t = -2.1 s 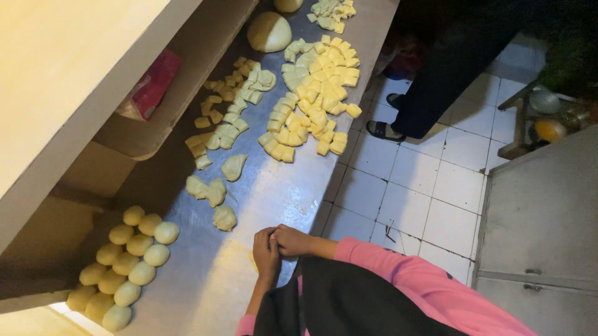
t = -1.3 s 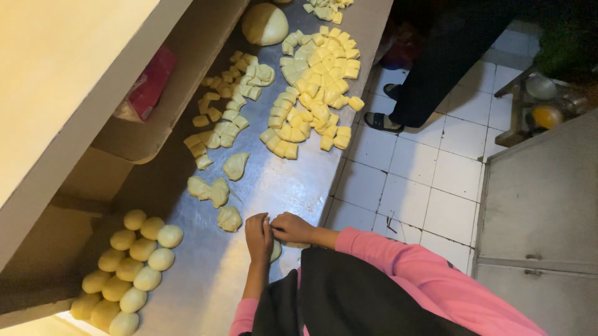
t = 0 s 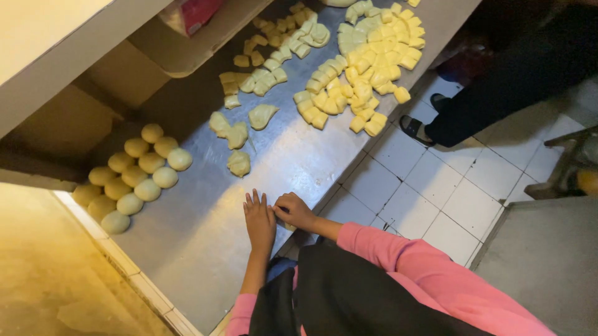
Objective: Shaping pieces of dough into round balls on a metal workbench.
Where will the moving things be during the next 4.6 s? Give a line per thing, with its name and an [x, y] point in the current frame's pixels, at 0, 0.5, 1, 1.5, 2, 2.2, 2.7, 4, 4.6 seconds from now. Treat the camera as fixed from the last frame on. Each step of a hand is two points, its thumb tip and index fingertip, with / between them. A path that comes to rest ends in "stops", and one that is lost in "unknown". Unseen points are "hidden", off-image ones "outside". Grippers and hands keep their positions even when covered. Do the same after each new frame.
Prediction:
pale yellow dough piece: [288, 226] hidden hidden hidden [269, 206] [265, 202] [265, 221] hidden hidden
left hand: [270, 206]/[263, 194] [255, 248]/[250, 241] [254, 226]/[257, 215] [251, 217]/[254, 205] [289, 186]/[298, 179] [283, 181]/[293, 175] [243, 201]/[253, 192] [253, 177]/[252, 169] [280, 204]/[274, 194]
right hand: [272, 210]/[275, 210] [247, 237]/[249, 236] [259, 237]/[260, 234] [256, 226]/[255, 223] [291, 192]/[288, 190] [287, 187]/[284, 183] [245, 205]/[245, 203] [252, 184]/[252, 181] [275, 209]/[272, 206]

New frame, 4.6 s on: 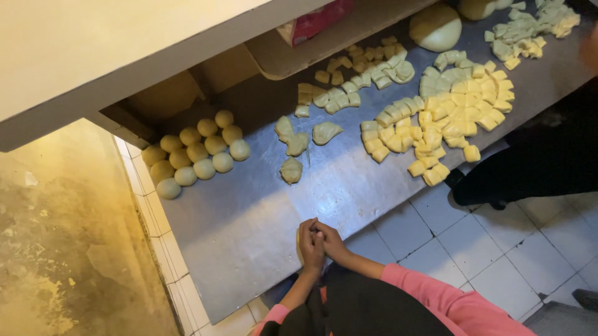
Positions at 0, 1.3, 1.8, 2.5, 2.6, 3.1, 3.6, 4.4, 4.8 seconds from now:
pale yellow dough piece: hidden hidden [299, 252] [284, 224] [288, 233] [288, 237] [288, 241] [292, 227] [290, 247]
left hand: [320, 232]/[315, 220] [312, 200]/[313, 190] [297, 247]/[295, 235] [278, 221]/[280, 211] [281, 231]/[282, 221] [316, 212]/[317, 205] [282, 241]/[281, 227] [282, 221]/[287, 214] [290, 248]/[285, 235]
right hand: [311, 234]/[308, 230] [309, 199]/[306, 197] [292, 250]/[291, 245] [278, 221]/[279, 217] [280, 231]/[282, 227] [314, 215]/[313, 210] [281, 240]/[282, 234] [283, 224]/[285, 220] [288, 251]/[286, 242]

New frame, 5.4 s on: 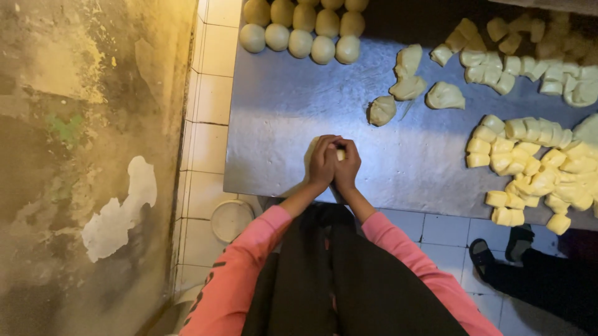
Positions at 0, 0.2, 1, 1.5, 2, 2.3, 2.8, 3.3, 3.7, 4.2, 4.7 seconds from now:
pale yellow dough piece: [340, 155] [331, 175] [338, 164] [362, 171] hidden hidden hidden hidden [341, 174] [345, 184] [250, 74]
pale yellow dough piece: [381, 110] [381, 110] [381, 110] [381, 110] [381, 110] [381, 110] [381, 110] [381, 110] [381, 110] [376, 114] [373, 126]
left hand: [331, 147]/[339, 141] [325, 173]/[330, 161] [329, 161]/[340, 150] [357, 163]/[367, 156] [343, 171]/[348, 165] [363, 160]/[369, 159] [335, 171]/[343, 168] [346, 151]/[354, 149] [338, 152]/[344, 142] [335, 196]/[348, 191] [259, 84]/[252, 63]
right hand: [333, 147]/[337, 145] [326, 170]/[331, 165] [330, 159]/[336, 155] [357, 163]/[360, 161] [337, 171]/[337, 171] [359, 160]/[356, 163] [333, 173]/[334, 176] [344, 152]/[345, 156] [382, 156]/[375, 156] [375, 136]/[386, 120] [366, 135]/[369, 123]

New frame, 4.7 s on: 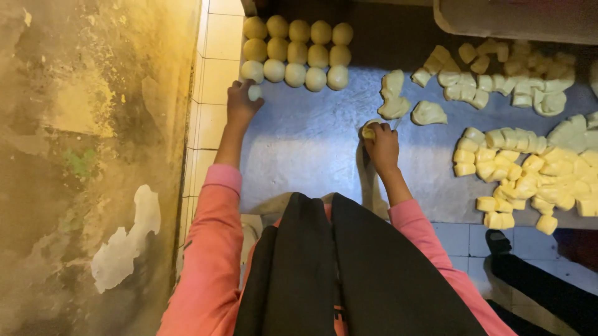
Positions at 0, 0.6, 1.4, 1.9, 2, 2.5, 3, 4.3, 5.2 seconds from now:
pale yellow dough piece: [254, 91] [252, 93] [270, 86] stops
pale yellow dough piece: [371, 131] [500, 133] hidden hidden hidden [386, 213] hidden hidden hidden
left hand: [263, 100]/[256, 81] [266, 100]/[241, 77] [334, 179]/[340, 175] [373, 154]/[379, 157] [352, 152]/[362, 154] [365, 198]/[370, 196] [324, 164]/[336, 161] [362, 155]/[368, 152] [362, 156]/[367, 152]
right hand: [367, 137]/[368, 126] [464, 155]/[475, 135] [330, 180]/[326, 179] [369, 159]/[363, 155] [352, 157]/[347, 154] [356, 203]/[353, 195] [327, 169]/[327, 168] [357, 162]/[359, 154] [359, 157]/[358, 155]

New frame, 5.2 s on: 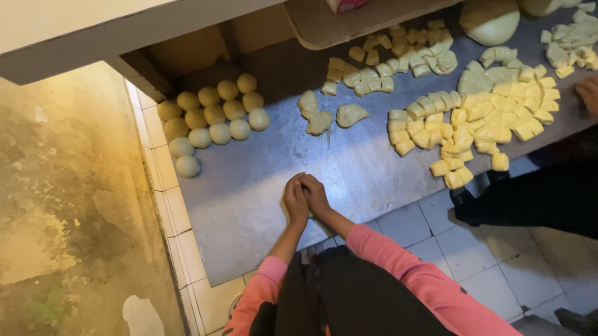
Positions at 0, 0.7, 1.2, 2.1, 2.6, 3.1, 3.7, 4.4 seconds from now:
left hand: [298, 182]/[303, 177] [306, 184]/[313, 183] [300, 216]/[303, 207] [305, 187]/[307, 179] [290, 209]/[294, 200] [276, 207]/[283, 198] [278, 192]/[285, 185] [279, 207]/[283, 198]
right hand: [299, 184]/[298, 183] [311, 186]/[310, 188] [308, 215]/[308, 216] [308, 186]/[309, 185] [295, 210]/[297, 205] [282, 203]/[284, 205] [281, 189]/[282, 192] [283, 203]/[283, 207]

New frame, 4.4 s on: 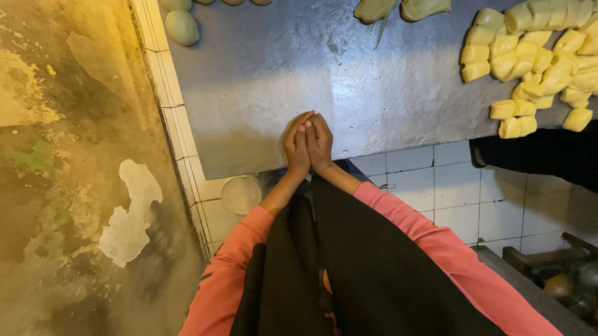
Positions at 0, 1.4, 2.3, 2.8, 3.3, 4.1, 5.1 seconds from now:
pale yellow dough piece: hidden [229, 35] [203, 14] stops
pale yellow dough piece: [424, 7] [433, 21] [321, 122] [313, 116] hidden hidden hidden
left hand: [304, 123]/[312, 113] [235, 50]/[227, 20] [273, 106]/[267, 87] [336, 113]/[343, 110] [283, 109]/[297, 101] [291, 117]/[302, 109] [324, 96]/[329, 88]
right hand: [310, 120]/[308, 124] [433, 32]/[442, 18] [332, 110]/[329, 103] [336, 121]/[331, 122] [290, 114]/[288, 112] [298, 119]/[296, 116] [325, 100]/[326, 100]

